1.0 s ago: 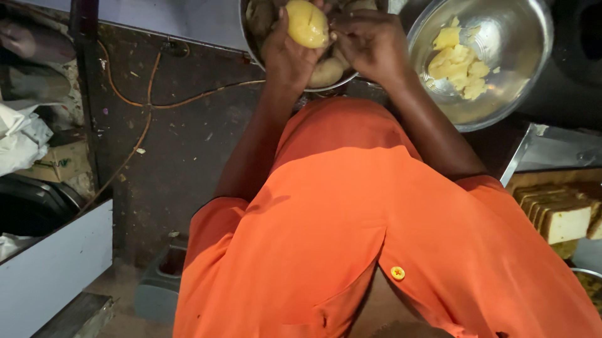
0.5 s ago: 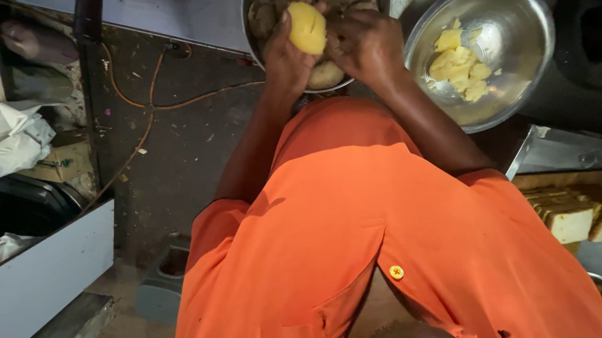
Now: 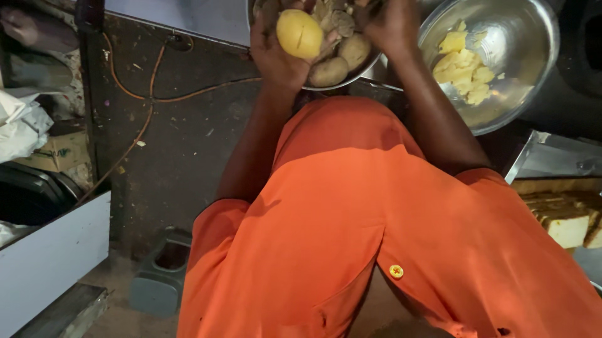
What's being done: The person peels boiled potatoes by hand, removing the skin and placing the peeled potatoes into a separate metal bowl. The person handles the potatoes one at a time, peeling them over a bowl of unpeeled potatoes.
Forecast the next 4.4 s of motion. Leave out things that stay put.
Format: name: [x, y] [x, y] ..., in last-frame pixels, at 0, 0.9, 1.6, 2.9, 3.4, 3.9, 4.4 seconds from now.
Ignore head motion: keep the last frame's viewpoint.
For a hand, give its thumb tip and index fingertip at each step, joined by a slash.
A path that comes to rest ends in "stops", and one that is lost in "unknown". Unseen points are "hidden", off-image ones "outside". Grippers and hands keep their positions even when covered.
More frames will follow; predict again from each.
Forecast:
partly peeled yellow potato: [300, 34] [307, 41] [310, 36] [319, 35] [322, 35] [314, 28] [302, 30]
left hand: [262, 17]/outside [265, 15]/[292, 8] [281, 7]/[305, 5] [290, 27]/[319, 12] [300, 34]/[316, 16] [291, 23]/[308, 11] [258, 20]/[290, 0]
right hand: [361, 4]/outside [321, 32]/[319, 24] [318, 54]/[317, 16] [381, 9]/[380, 6] [332, 35]/[332, 21] [333, 44]/[337, 37] [358, 48]/[351, 39]

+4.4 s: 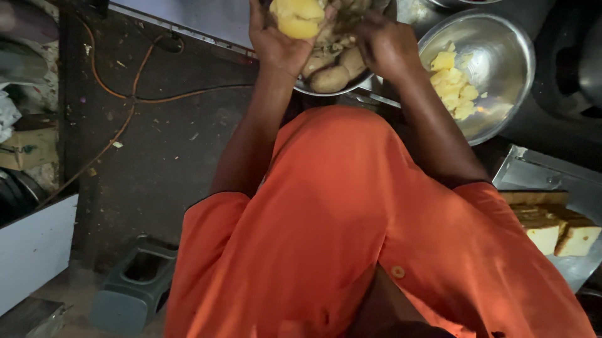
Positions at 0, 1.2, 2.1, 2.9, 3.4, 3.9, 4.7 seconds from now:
partly peeled yellow potato: [298, 16] [300, 15] [303, 28] [302, 27] [335, 11] [339, 6] [343, 7]
left hand: outside outside [283, 7]/[313, 4] outside [289, 13]/[296, 4] [316, 30]/[311, 11] [327, 21]/[323, 8]
right hand: [356, 41]/[350, 31] [333, 26]/[336, 18] [359, 9]/outside [321, 44]/outside [345, 35]/outside [333, 37]/outside [330, 34]/outside

